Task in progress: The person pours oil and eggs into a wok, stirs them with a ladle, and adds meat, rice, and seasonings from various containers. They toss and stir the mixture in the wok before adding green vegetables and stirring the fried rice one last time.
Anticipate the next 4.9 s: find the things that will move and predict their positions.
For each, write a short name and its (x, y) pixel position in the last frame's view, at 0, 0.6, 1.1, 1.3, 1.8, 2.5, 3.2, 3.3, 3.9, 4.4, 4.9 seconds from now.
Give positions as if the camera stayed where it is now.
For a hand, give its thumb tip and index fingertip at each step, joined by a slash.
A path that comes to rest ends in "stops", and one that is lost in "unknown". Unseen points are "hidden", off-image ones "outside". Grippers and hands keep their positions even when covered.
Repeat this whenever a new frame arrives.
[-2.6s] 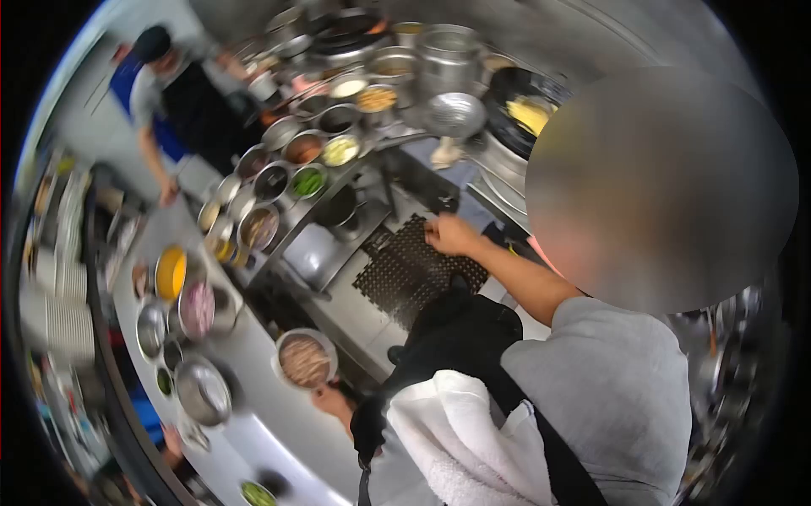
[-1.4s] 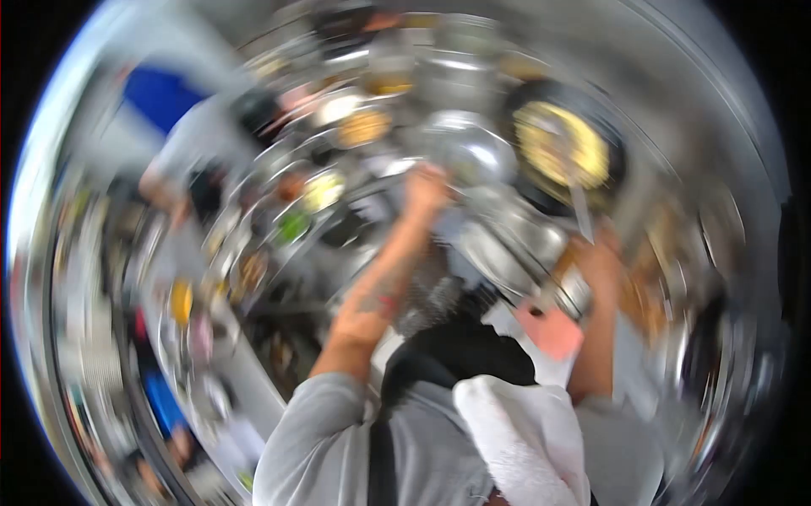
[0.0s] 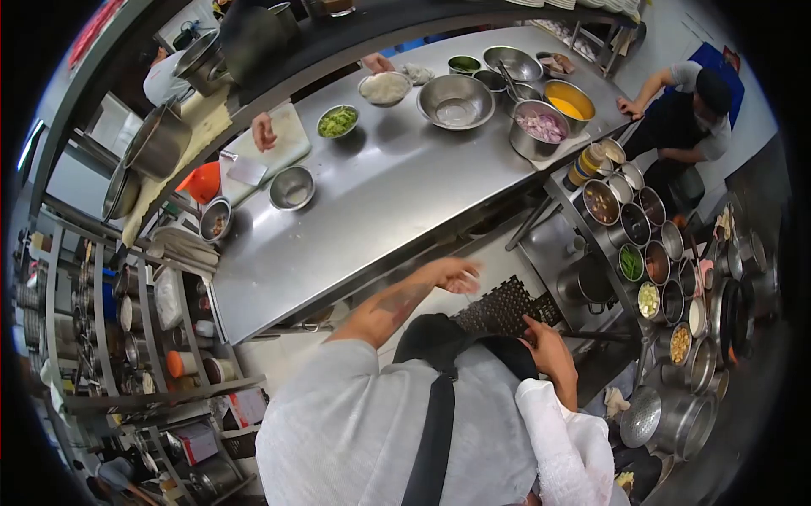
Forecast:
steel rice bowl: (384, 89) (399, 123) (498, 159) (511, 148) (497, 145) (486, 148) (480, 152) stops
metal seasoning spoon: hidden hidden hidden (608, 162) (605, 159) (613, 150) (610, 98) (624, 127) (628, 150) (586, 96) (618, 149)
left hand: (480, 255)/(478, 277) (375, 137)/(384, 145) (456, 184)/(458, 180) (471, 169)/(470, 163) (467, 164)/(455, 159) (460, 159)/(455, 159) (433, 165)/(433, 169) (426, 169)/(428, 174) (429, 165)/(431, 176) (426, 163)/(430, 172) (428, 155)/(429, 169)
right hand: (521, 341)/(528, 315) (555, 285)/(558, 265) (593, 206)/(596, 206) (627, 177)/(627, 182) (625, 160)/(628, 169) (628, 154)/(623, 155) (632, 104)/(627, 105) (638, 132)/(634, 135) (639, 154)/(633, 155) (600, 98)/(593, 97) (625, 154)/(623, 156)

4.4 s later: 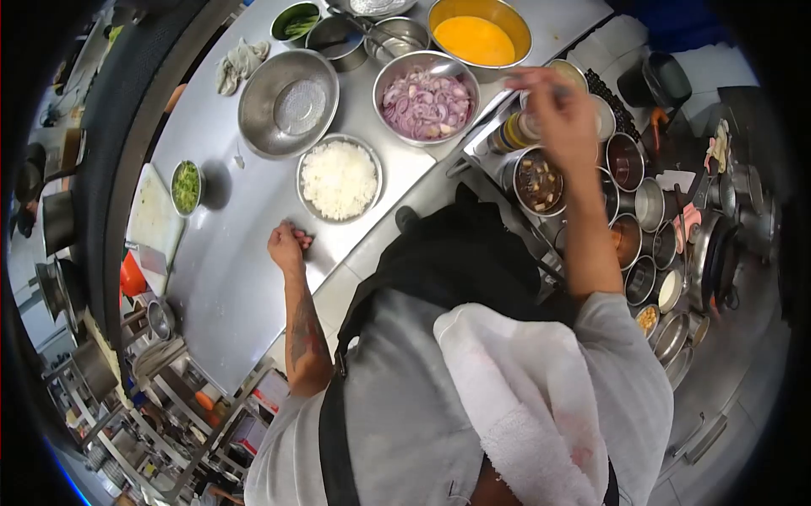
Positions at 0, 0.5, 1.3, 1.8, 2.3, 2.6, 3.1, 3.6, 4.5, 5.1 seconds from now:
metal seasoning spoon: (494, 78) (575, 84) (477, 86) (593, 80) (583, 88) (590, 72) (449, 131) (615, 127) (406, 160) (610, 122)
left hand: (284, 215)/(293, 221) (282, 202)/(291, 216) (280, 207)/(288, 216) (278, 202)/(288, 213) (278, 200)/(286, 216) (276, 203)/(287, 214) (281, 209)/(288, 218) (334, 218)/(315, 213) (330, 221)/(312, 215) (337, 217)/(315, 209)
right hand: (531, 74)/(515, 69) (587, 89)/(584, 88) (545, 84)/(527, 82) (619, 89)/(611, 89) (606, 100)/(598, 95) (630, 91)/(619, 85) (512, 112)/(494, 113) (625, 132)/(622, 131) (471, 141)/(461, 137) (622, 128)/(619, 127)

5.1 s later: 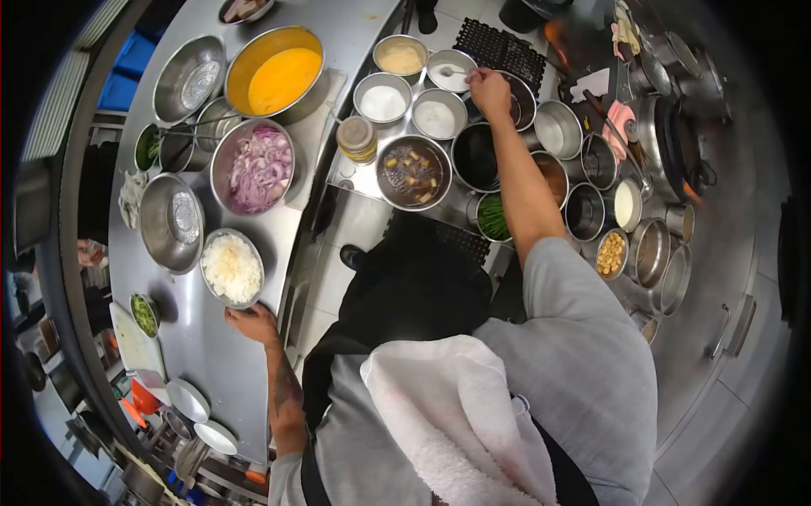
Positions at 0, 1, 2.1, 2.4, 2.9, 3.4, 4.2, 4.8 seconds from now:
steel rice bowl: (232, 268) (232, 268) (238, 269) (319, 270) (536, 404) (616, 423) (626, 395) (518, 324)
metal seasoning spoon: (457, 72) (209, 273) hidden hidden hidden hidden hidden hidden
long steel ladle: hidden hidden hidden hidden (574, 442) (570, 436) (583, 478) (569, 438)
left hand: (248, 298)/(229, 299) (268, 349)/(266, 347) (248, 295)/(251, 288) (302, 291)/(306, 282) (518, 403)/(522, 400) (613, 416)/(613, 414) (628, 388)/(631, 381) (509, 321)/(494, 327)
right hand: (477, 69)/(475, 70) (224, 264)/(222, 255) (459, 289)/(472, 269) (477, 346)/(489, 334) (540, 468)/(546, 472) (539, 461)/(542, 457) (550, 491)/(556, 491) (566, 431)/(578, 424)

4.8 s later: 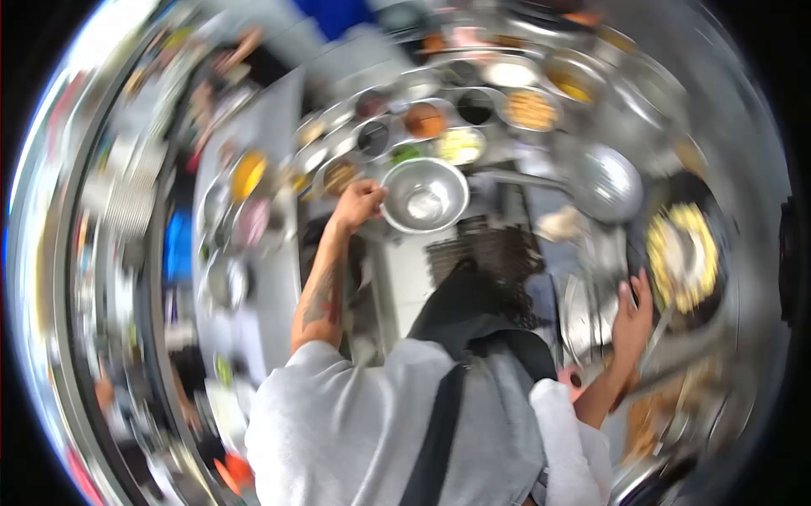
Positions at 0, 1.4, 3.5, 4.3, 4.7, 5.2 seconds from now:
long steel ladle: (667, 310) (707, 318) (659, 310) stops
left hand: (386, 186)/(380, 199) (538, 302)/(534, 290) (508, 422)/(515, 415) outside outside outside
right hand: (625, 284)/(641, 268) (656, 381)/(670, 379) (381, 417)/(382, 418) outside outside outside

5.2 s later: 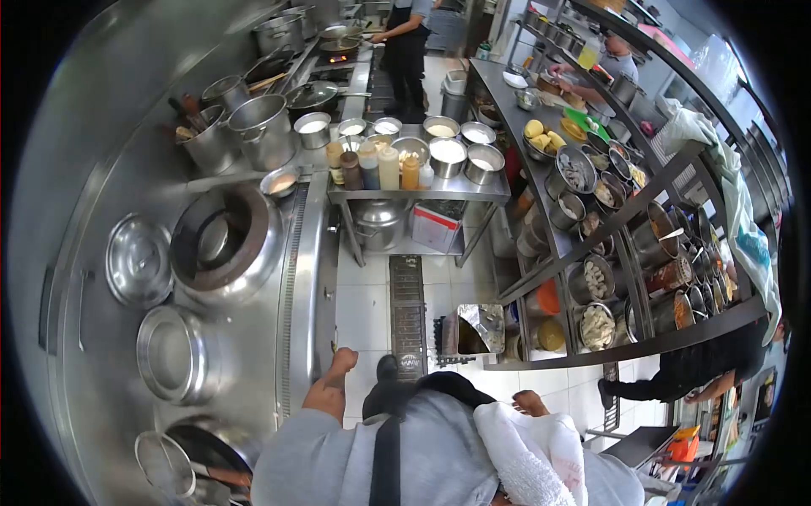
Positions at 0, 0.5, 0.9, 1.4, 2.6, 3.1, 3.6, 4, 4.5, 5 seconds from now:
left hand: (360, 352)/(353, 360) (384, 332)/(378, 338) (419, 345)/(411, 345) (460, 429)/(451, 425) outside outside outside stops
right hand: (513, 394)/(511, 395) (496, 398)/(495, 402) (626, 362)/(637, 381) (486, 484)/(487, 487) outside outside outside outside outside outside

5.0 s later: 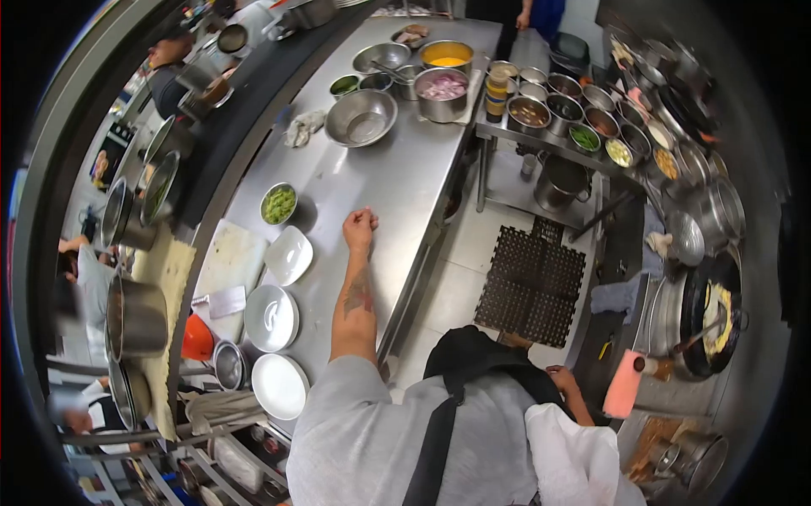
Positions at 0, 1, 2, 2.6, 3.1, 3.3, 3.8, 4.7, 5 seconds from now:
steel rice bowl: hidden (329, 177) (727, 296) (745, 306) (708, 232) (572, 161) (381, 159) hidden hidden
long steel ladle: (694, 338) (694, 338) (726, 355) (755, 386) (728, 353) (725, 333) (716, 333) (718, 342) (724, 385)
seasoning shaker with yellow label: (495, 95) (495, 95) (495, 95) (495, 95) (495, 95) (495, 95) (495, 95) (700, 147) (730, 255)
left hand: (368, 204)/(369, 209) (333, 188)/(332, 182) (701, 271)/(702, 270) (734, 300)/(736, 291) (681, 203)/(678, 207) (539, 160)/(540, 164) (482, 132)/(474, 133) (692, 162)/(699, 140) (728, 250)/(739, 245)
right hand: (545, 372)/(546, 370) (555, 377)/(554, 378) (702, 358)/(698, 359) (725, 408)/(727, 410) (713, 378)/(719, 388) (711, 358)/(718, 363) (707, 292)/(714, 294) (694, 361)/(698, 366) (695, 400)/(696, 407)

